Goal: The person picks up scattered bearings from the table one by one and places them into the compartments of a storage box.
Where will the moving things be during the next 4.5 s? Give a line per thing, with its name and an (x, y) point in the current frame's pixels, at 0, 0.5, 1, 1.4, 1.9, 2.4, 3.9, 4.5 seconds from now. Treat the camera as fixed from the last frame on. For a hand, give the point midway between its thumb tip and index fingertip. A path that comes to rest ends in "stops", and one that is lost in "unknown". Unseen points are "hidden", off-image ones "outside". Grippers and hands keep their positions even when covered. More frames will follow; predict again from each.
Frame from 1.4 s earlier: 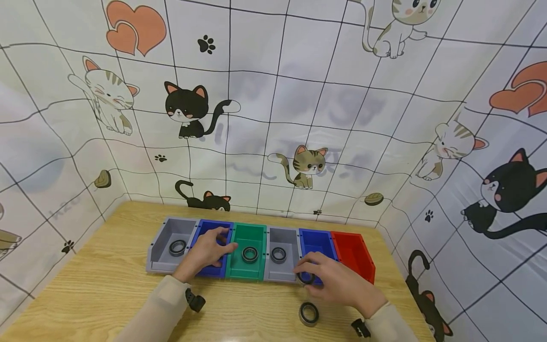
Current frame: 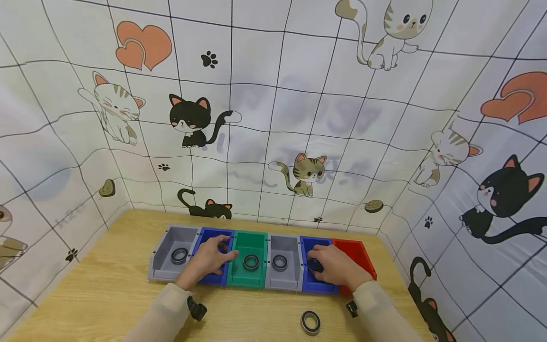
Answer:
right hand: (314, 268) (314, 267) (316, 270) (319, 276) (312, 302) (305, 327) (305, 332) (306, 333)

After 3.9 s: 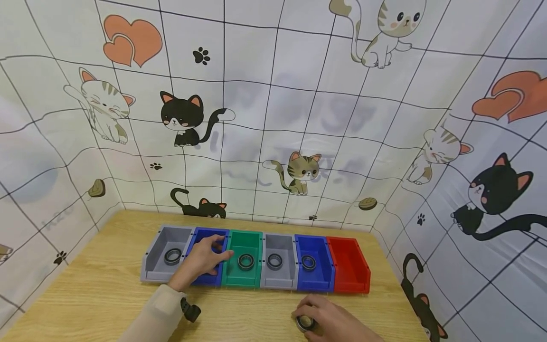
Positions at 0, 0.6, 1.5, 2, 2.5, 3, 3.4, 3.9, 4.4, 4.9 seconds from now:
black and silver ring bearing: (305, 321) (305, 322) (310, 314) (317, 299) (326, 283) (333, 270) (340, 263) (346, 257) (346, 260) (345, 264)
right hand: (301, 330) (301, 331) (306, 325) (313, 309) (323, 287) (330, 274) (336, 266) (342, 260) (343, 265) (341, 268)

